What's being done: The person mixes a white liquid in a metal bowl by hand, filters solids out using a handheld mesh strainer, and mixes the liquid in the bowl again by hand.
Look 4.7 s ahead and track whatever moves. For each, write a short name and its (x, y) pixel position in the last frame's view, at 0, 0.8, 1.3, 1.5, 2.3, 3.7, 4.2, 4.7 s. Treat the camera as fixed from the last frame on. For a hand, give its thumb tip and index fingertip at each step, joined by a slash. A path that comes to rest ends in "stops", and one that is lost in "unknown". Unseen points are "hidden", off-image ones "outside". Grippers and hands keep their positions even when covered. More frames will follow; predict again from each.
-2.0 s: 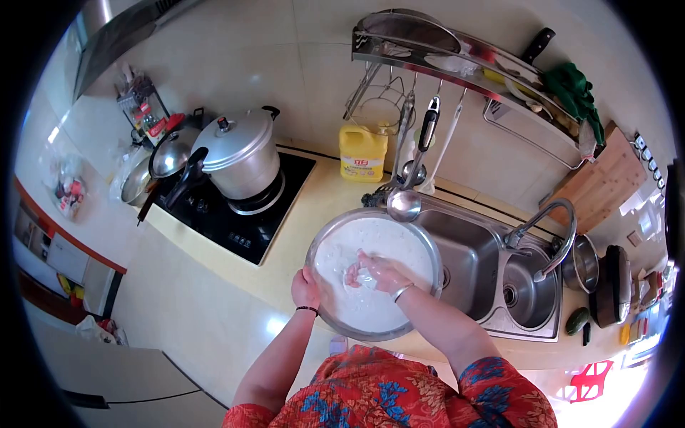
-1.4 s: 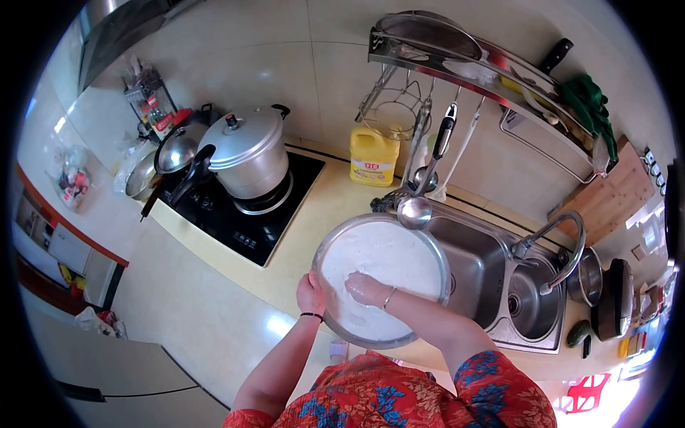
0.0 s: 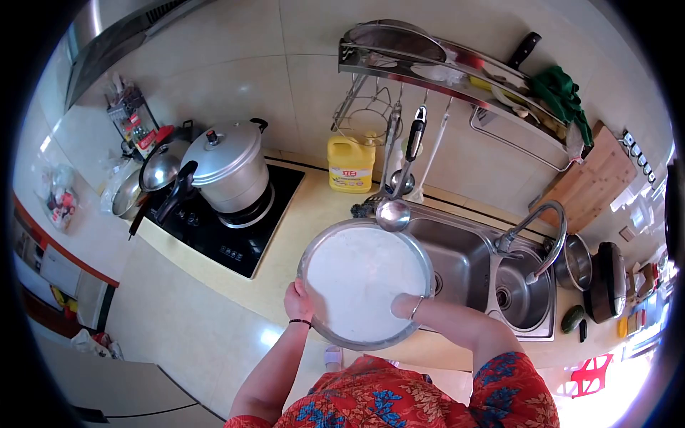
left hand: (297, 279)/(302, 288) (298, 279)/(301, 288) (298, 278)/(302, 286) (298, 278)/(302, 287) (298, 279)/(302, 288) (298, 279)/(302, 287) (299, 210)/(282, 197) (362, 29)/(358, 21)
right hand: (396, 312)/(398, 311) (361, 294)/(360, 304) (361, 289)/(356, 291) (354, 289)/(355, 289) (341, 310)/(340, 311) (372, 276)/(361, 280) (377, 304)/(378, 300) (377, 298)/(383, 288)

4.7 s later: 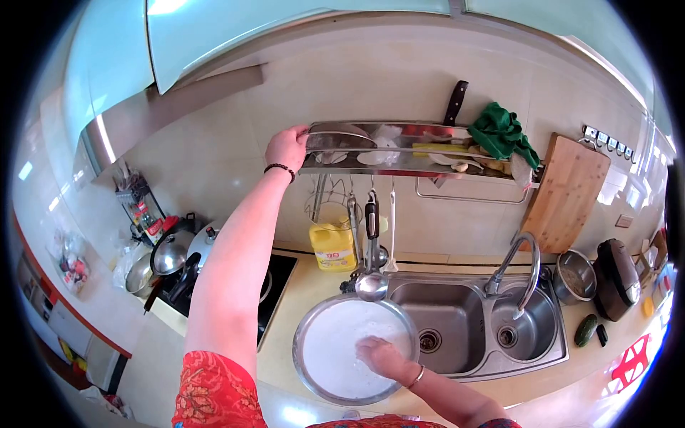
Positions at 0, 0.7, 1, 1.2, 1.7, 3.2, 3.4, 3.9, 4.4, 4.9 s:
long-handled metal mesh strainer: (342, 137) (200, 139) (136, 209) (123, 256) (138, 329) (189, 337) (221, 337) (319, 332) (348, 306) (356, 310)
chrome gooseneck faucet: (530, 238) (530, 238) (530, 238) (531, 242) (505, 245) stops
left hand: (306, 137)/(304, 128) (179, 166)/(181, 163) (130, 236)/(128, 227) (125, 283)/(127, 276) (154, 351)/(145, 342) (190, 362)/(191, 356) (217, 359)/(217, 351) (309, 351)/(309, 347) (284, 356)/(278, 349) (302, 375)/(303, 373)
right hand: (356, 357)/(362, 348) (441, 325)/(439, 329) (532, 323)/(526, 326) (534, 301)/(531, 301) (512, 284)/(511, 286) (484, 309)/(486, 308) (475, 336)/(478, 328) (465, 353)/(464, 344) (451, 367)/(456, 355) (421, 384)/(430, 385)

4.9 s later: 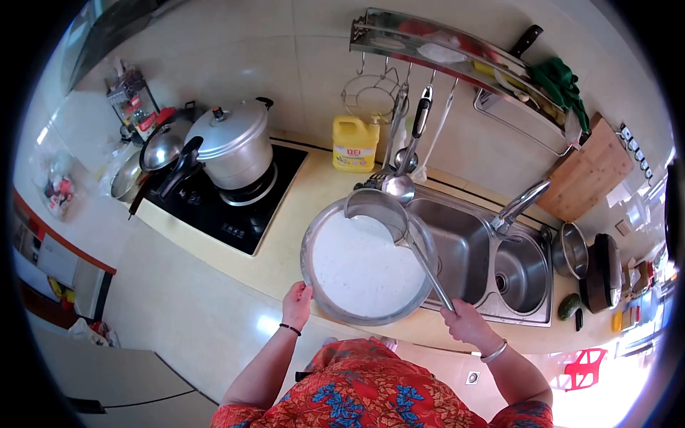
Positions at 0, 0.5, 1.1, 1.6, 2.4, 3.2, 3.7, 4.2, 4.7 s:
long-handled metal mesh strainer: (379, 216) (348, 261) (375, 247) (379, 243) (405, 240) (374, 272) (377, 259) stops
left hand: (309, 286)/(310, 284) (308, 284)/(312, 286) (302, 271)/(307, 270) (303, 268)/(307, 269) (303, 268)/(307, 269) (302, 268)/(308, 271) (321, 256)/(303, 246) (369, 244)/(337, 230) (357, 245)/(340, 238)
right hand: (444, 311)/(451, 313) (438, 334)/(431, 344) (470, 344)/(461, 352) (470, 340)/(460, 347) (490, 322)/(496, 330) (472, 346)/(463, 358) stops

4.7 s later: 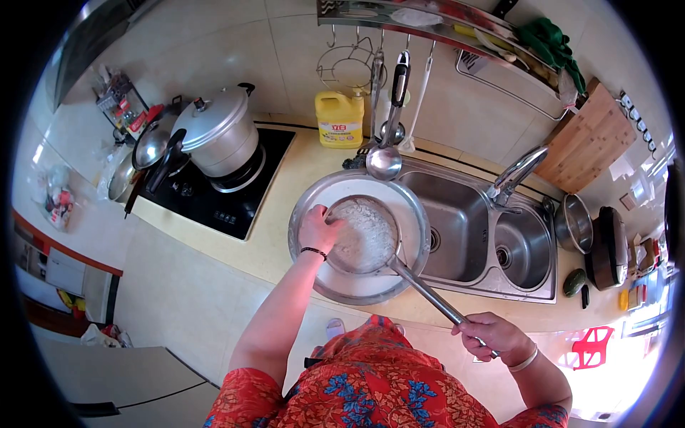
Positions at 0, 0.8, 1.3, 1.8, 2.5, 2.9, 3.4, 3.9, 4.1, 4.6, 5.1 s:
long-handled metal mesh strainer: (363, 236) (364, 234) (364, 234) (368, 230) (376, 237) (355, 240) (365, 222) (356, 228) (359, 227) (371, 221) (373, 249)
left hand: (343, 222)/(325, 215) (342, 222)/(334, 220) (339, 229)/(326, 216) (333, 226)/(326, 218) (323, 243)/(321, 243) (308, 248)/(306, 241) (320, 237)/(319, 227) (343, 229)/(351, 213) (341, 234)/(350, 221) (336, 241)/(333, 241) (302, 258)/(300, 255)
right hand: (464, 326)/(457, 337) (467, 322)/(460, 333) (465, 322)/(458, 333) (469, 325)/(461, 334) (466, 326)/(463, 336) (458, 325)/(449, 338) (462, 322)/(452, 333) (456, 327)/(447, 337) (458, 324)/(449, 335) (465, 313)/(457, 326) (476, 328)/(474, 339)

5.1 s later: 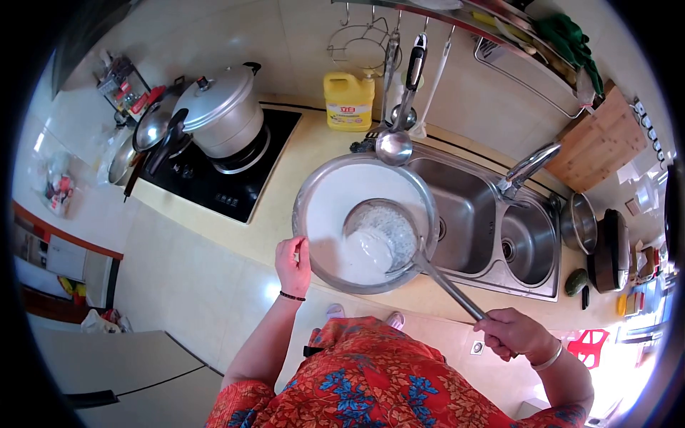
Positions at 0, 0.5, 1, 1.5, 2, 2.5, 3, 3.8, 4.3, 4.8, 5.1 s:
long-handled metal mesh strainer: (382, 238) (338, 229) (349, 211) (347, 195) (353, 208) (362, 217) stops
left hand: (307, 244)/(305, 241) (297, 254)/(297, 251) (298, 250)/(298, 243) (392, 265)/(400, 266) (350, 290)/(348, 296) (336, 299)/(331, 306) (330, 300)/(327, 308) (325, 302)/(325, 307) stops
right hand: (484, 325)/(481, 335) (432, 309)/(426, 325) (450, 313)/(440, 327) (421, 304)/(411, 319) (380, 224)/(372, 208) (378, 212)/(376, 209) (370, 219)/(364, 207) (374, 227)/(370, 221) (381, 228)/(373, 222) (382, 224)/(375, 219) (370, 221)/(364, 215)

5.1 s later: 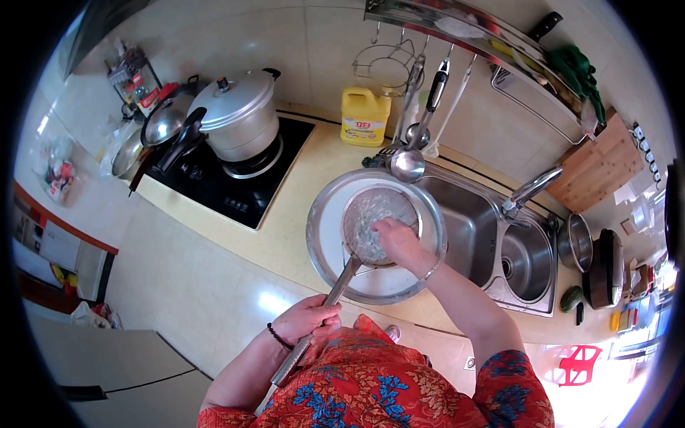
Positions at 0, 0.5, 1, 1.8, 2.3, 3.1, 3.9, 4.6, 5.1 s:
right hand: (384, 234)/(379, 228) (382, 222)/(378, 223) (370, 249)/(365, 241) (380, 237)/(373, 230) (379, 235)/(379, 232) (379, 228)/(381, 226) (380, 237)/(378, 226) (387, 242)/(380, 232) (388, 246)/(382, 238)

